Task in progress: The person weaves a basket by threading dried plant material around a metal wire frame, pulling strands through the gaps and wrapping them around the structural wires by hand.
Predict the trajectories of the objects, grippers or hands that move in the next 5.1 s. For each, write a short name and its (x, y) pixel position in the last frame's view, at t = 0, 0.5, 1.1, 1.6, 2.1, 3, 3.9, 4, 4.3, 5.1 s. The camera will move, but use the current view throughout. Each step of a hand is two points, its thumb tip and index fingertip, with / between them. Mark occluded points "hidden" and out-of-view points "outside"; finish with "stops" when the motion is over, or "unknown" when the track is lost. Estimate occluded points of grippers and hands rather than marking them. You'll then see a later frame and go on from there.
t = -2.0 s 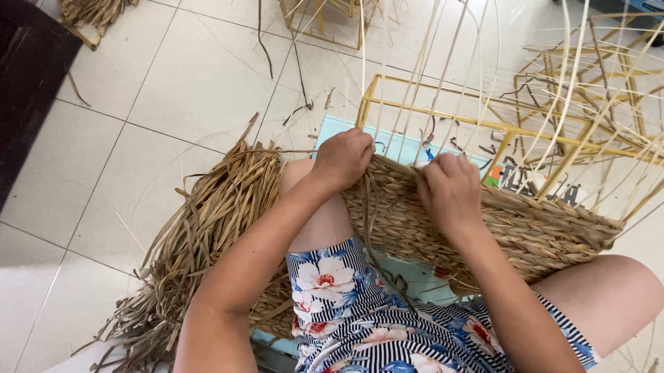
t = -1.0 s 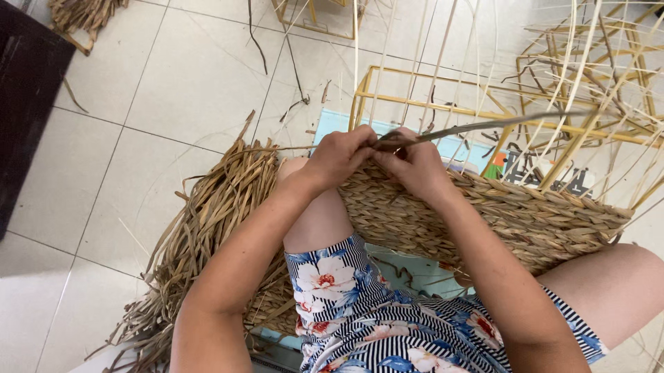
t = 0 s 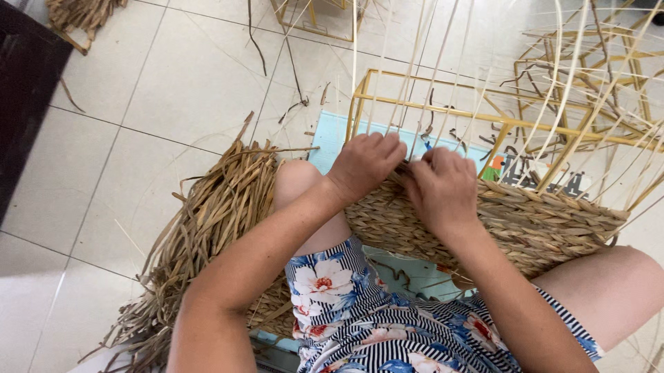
partly woven basket on yellow wire frame: (488, 197) (488, 199) (483, 196) (485, 199) (483, 196) (485, 197) (485, 196) (484, 189) (449, 184) (449, 178)
dark dried plant strand: (407, 168) (516, 137) (545, 92) (552, 135) (512, 198) (486, 124) (419, 165) (418, 162) (433, 166) hidden
left hand: (387, 155)/(388, 152) (391, 150)/(389, 147) (390, 149)/(389, 148) (394, 151)/(391, 153) (398, 148)/(399, 148) (398, 155)/(399, 147) (407, 148)/(405, 150) (409, 144)/(405, 149) (263, 123)/(267, 117) (238, 176)/(237, 180)
right hand: (406, 182)/(412, 173) (412, 164)/(412, 157) (441, 173)/(417, 174) (449, 178)/(446, 176) (409, 199)/(425, 178) (418, 171)/(415, 167) (429, 157)/(431, 152) (428, 159)/(432, 158) (442, 170)/(451, 169) (417, 180)/(421, 175)

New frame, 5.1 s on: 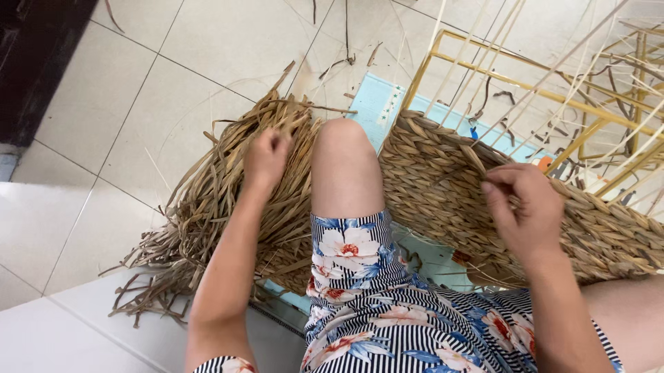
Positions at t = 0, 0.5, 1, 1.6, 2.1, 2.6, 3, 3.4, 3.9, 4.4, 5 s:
partly woven basket on yellow wire frame: (514, 186) (530, 199) (530, 199) (538, 204) (536, 206) (533, 208) (540, 211) (534, 205) (532, 205) stops
long tan dried plant strand: hidden (417, 171) (600, 210) (621, 230) (607, 223) (618, 247) (624, 255) (613, 263) (510, 199) (644, 239) outside
left hand: (285, 138)/(282, 143) (369, 145)/(369, 138) (445, 172)/(443, 166) (469, 149)/(470, 139) (465, 150)/(468, 147) (477, 165)/(480, 159) (478, 148)/(473, 146) (490, 157)/(481, 153) (488, 154)/(483, 153) (491, 164)/(497, 162) (503, 161)/(503, 159)
right hand: (485, 182)/(491, 178) (480, 224)/(477, 213) (598, 230)/(628, 197) (505, 183)/(513, 177) (467, 157)/(481, 158) (509, 183)/(512, 188) (488, 167)/(493, 164) (534, 193)/(582, 155) (534, 199)/(545, 194) (556, 182)/(567, 180) (539, 188)/(543, 178)

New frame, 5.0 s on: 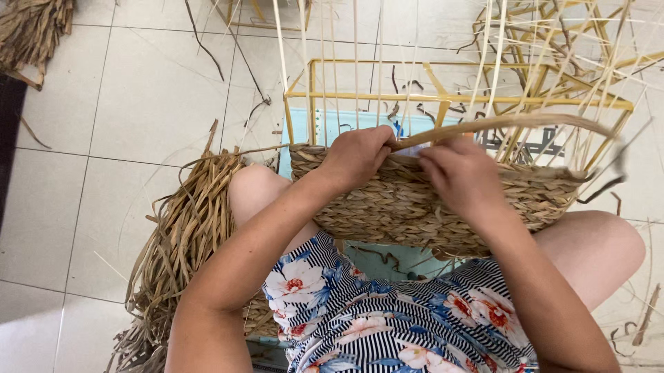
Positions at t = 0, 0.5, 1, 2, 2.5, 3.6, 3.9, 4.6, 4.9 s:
long tan dried plant strand: (514, 121) (510, 101) (487, 150) (426, 170) (510, 210) (442, 158) (564, 117) (542, 12) (518, 58)
left hand: (390, 148)/(390, 146) (387, 146)/(385, 139) (387, 152)/(390, 149) (404, 154)/(407, 150) (404, 149)/(399, 141) (419, 160)/(417, 155) (420, 151)/(410, 146) (408, 139)/(407, 138) (411, 148)/(416, 150)
right hand: (424, 161)/(423, 152) (446, 147)/(426, 163) (539, 136)/(594, 92) (447, 165)/(440, 183) (415, 173)/(412, 164) (446, 167)/(465, 157) (585, 143)/(597, 125) (422, 117)/(426, 111) (437, 129)/(442, 105)

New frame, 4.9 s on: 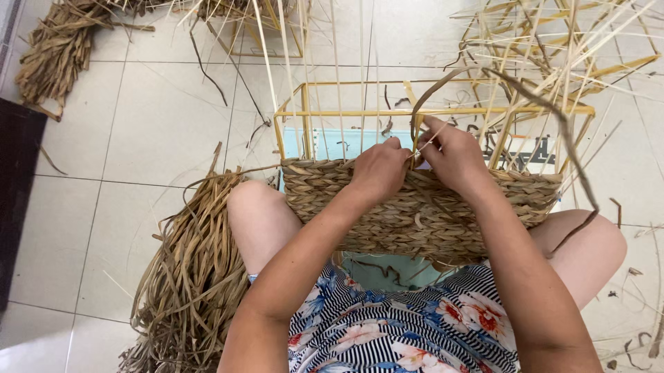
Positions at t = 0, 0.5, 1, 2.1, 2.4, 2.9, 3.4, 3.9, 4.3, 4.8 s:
partly woven basket on yellow wire frame: (420, 181) (420, 179) (414, 178) (417, 181) (415, 180) (409, 180) (409, 180) (407, 179) (405, 182) (400, 172)
long tan dried plant strand: (493, 73) (417, 130) (360, 109) (529, 177) (534, 187) (469, 170) (487, 134) (450, 116) (436, 165) (420, 220)
left hand: (399, 161)/(405, 162) (396, 162)/(398, 152) (403, 161)/(400, 156) (415, 160)/(418, 158) (412, 157)/(416, 155) (417, 177)/(423, 158) (412, 161)/(410, 153) (410, 159)/(415, 154) (430, 152)/(429, 151) (203, 186)/(206, 181)
right hand: (422, 142)/(426, 119) (451, 182)/(471, 163) (463, 160)/(473, 145) (596, 176)/(596, 169) (644, 192)/(580, 176) (480, 171)/(480, 161) (431, 160)/(427, 157) (440, 162)/(440, 149) (445, 173)/(448, 173) (520, 175)/(535, 180)

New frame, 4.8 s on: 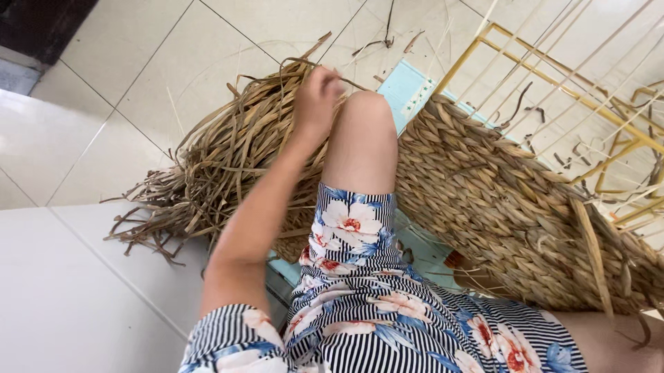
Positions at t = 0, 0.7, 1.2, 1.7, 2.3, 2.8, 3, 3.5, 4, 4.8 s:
partly woven basket on yellow wire frame: (524, 192) (524, 192) (524, 192) (524, 192) (524, 192) (524, 192) (524, 192) (530, 199) (528, 201) (512, 198)
broad tan dried plant strand: hidden hidden (301, 131) (339, 116) (540, 227) (661, 312) outside outside outside outside
left hand: (333, 82)/(338, 78) (296, 144)/(296, 145) (311, 136)/(300, 143) (427, 164)/(428, 164) (410, 139)/(420, 139) (560, 249)/(558, 244) (564, 246)/(553, 246) (574, 198)/(574, 195) (588, 191)/(604, 172) (571, 194)/(575, 186)
right hand: (628, 273)/(636, 287) (617, 263)/(625, 263) (599, 260)/(609, 258) (485, 235)/(479, 232) (607, 266)/(609, 247) (589, 269)/(598, 253) (576, 270)/(592, 254) (610, 230)/(615, 222) (609, 222)/(618, 212) (588, 213)/(598, 209)

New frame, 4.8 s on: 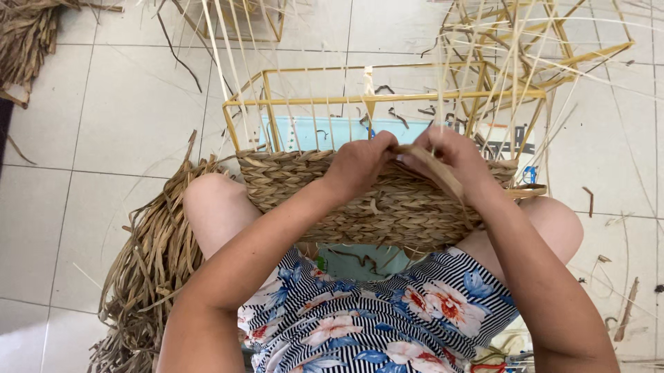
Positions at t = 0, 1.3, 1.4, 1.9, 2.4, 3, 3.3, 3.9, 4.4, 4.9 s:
partly woven basket on yellow wire frame: (376, 174) (363, 169) (364, 167) (362, 168) (366, 169) (364, 168) stops
broad tan dried plant strand: (524, 191) (417, 150) (410, 166) (449, 187) (544, 135) (425, 154) (431, 162) (457, 164) (473, 166) (457, 166)
left hand: (391, 152)/(389, 145) (401, 156)/(400, 146) (399, 144)/(400, 136) (402, 143)/(397, 138) (406, 145)/(404, 148) (413, 142)/(407, 142) (420, 134)/(427, 112) (414, 148)/(415, 136) (418, 142)/(428, 135) (431, 139)/(426, 125)
right hand: (405, 161)/(412, 153) (432, 156)/(433, 144) (433, 181)/(426, 154) (408, 199)/(391, 176) (551, 140)/(586, 79) (433, 152)/(436, 146) (443, 170)/(458, 159) (424, 141)/(419, 133) outside (476, 171)/(482, 164)

